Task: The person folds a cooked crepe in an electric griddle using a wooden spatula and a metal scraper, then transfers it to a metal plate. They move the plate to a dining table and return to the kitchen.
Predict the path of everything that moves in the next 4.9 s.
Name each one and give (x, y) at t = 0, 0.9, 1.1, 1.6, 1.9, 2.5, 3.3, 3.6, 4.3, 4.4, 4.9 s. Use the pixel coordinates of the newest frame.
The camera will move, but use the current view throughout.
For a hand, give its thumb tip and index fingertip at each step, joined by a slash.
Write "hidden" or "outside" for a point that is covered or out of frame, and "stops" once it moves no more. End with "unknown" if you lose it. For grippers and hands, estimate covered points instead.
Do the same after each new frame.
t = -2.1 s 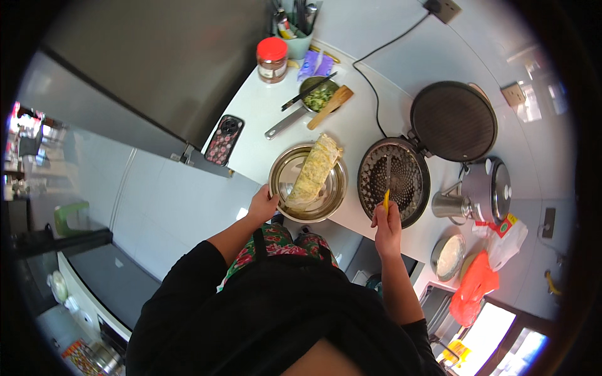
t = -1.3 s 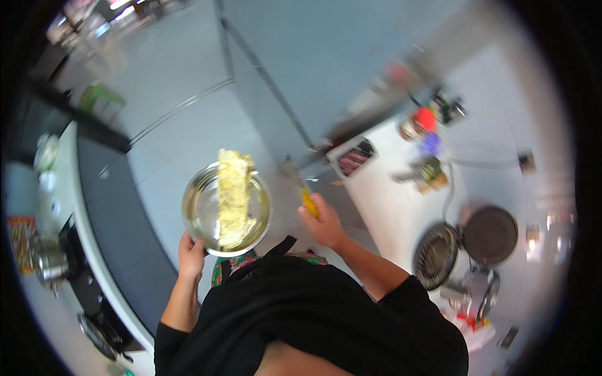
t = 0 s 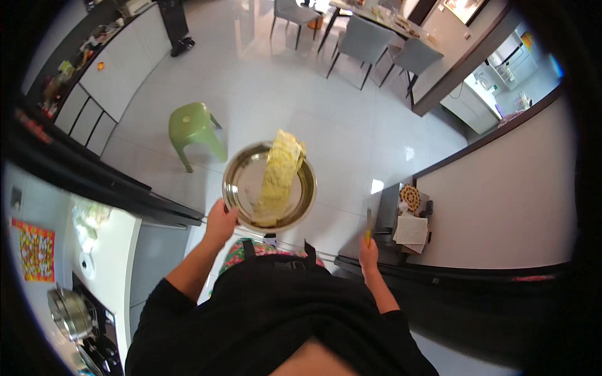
round metal plate: (269, 186) (333, 12) (335, 1) outside outside outside outside outside hidden hidden hidden
folded yellow crepe: (279, 179) (333, 15) (335, 5) outside outside outside outside outside hidden hidden hidden
yellow-handled metal scraper: (368, 232) (385, 47) (380, 53) (399, 42) (388, 21) (370, 18) (360, 19) (342, 32) (282, 98) (253, 99) (206, 127)
left hand: (238, 206)/(237, 203) (305, 43)/(304, 44) (310, 27)/(309, 28) (321, 5)/(320, 5) (320, 1)/(319, 2) (324, 10)/(322, 13) (331, 10)/(331, 15) (340, 30)/(336, 29) (373, 102)/(374, 103) (377, 130)/(376, 130) (345, 207)/(345, 205)
right hand: (362, 237)/(363, 241) (382, 50)/(381, 54) (377, 54)/(376, 57) (394, 43)/(393, 44) (384, 21)/(383, 22) (365, 17)/(365, 18) (355, 17)/(354, 17) (339, 29)/(336, 30) (287, 91)/(283, 93) (261, 93)/(255, 95) (213, 128)/(211, 126)

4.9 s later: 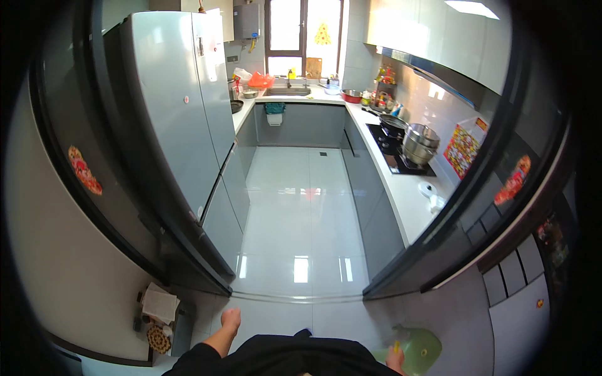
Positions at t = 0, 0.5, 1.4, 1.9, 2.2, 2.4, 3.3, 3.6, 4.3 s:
yellow-handled metal scraper: (397, 345) (333, 197) (313, 121) (265, 103) (253, 101) (245, 104) (229, 109) (214, 118) (223, 121)
left hand: (236, 310)/(235, 314) (227, 275)/(226, 278) (256, 155)/(255, 162) (249, 127)/(249, 128) (243, 128)/(243, 129) (244, 127)/(243, 129) (226, 123)/(223, 124) (221, 133)/(217, 136) (222, 131)/(220, 136)
right hand: (389, 348)/(393, 350) (330, 206)/(334, 212) (314, 128)/(316, 130) (269, 106)/(269, 108) (258, 105)/(258, 106) (250, 106)/(251, 107) (233, 113)/(234, 114) (217, 124)/(219, 124) (226, 125)/(227, 124)

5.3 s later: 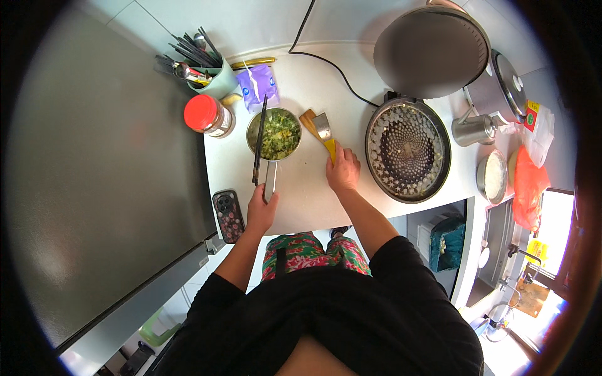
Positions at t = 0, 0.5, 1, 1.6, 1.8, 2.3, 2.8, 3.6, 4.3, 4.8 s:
steel oil pot with spout: (473, 130) (473, 130) (473, 130) (473, 130) (473, 130) (473, 130) (473, 130) (478, 148) (468, 155) (470, 153)
left hand: (277, 194)/(269, 187) (272, 199)/(263, 186) (278, 211)/(269, 218) (395, 238)/(394, 242) (406, 269)/(404, 271) (384, 247)/(372, 258) (372, 215)/(372, 205) (367, 223)/(363, 217) (358, 230)/(360, 226) (359, 226)/(361, 223)
right hand: (330, 160)/(337, 142) (323, 158)/(331, 145) (355, 207)/(356, 213) (406, 302)/(407, 300) (408, 314)/(406, 313) (456, 254)/(457, 249) (483, 147)/(488, 139) (491, 146)/(491, 152) (478, 152)/(480, 152) (479, 149)/(481, 150)

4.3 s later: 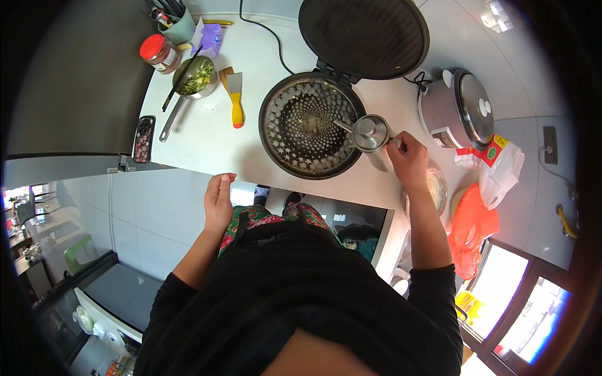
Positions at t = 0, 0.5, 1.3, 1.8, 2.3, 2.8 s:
steel oil pot with spout: (374, 140) (377, 138) (409, 140) stops
left hand: (225, 176)/(234, 177) (229, 173)/(237, 175) (239, 168)/(246, 172) (273, 154)/(276, 158) (289, 245)/(277, 244) (247, 334)/(239, 326)
right hand: (391, 144)/(396, 146) (394, 141)/(398, 145) (423, 152)/(420, 157) (416, 165)/(421, 168) (259, 316)/(262, 313) (172, 333)/(173, 333)

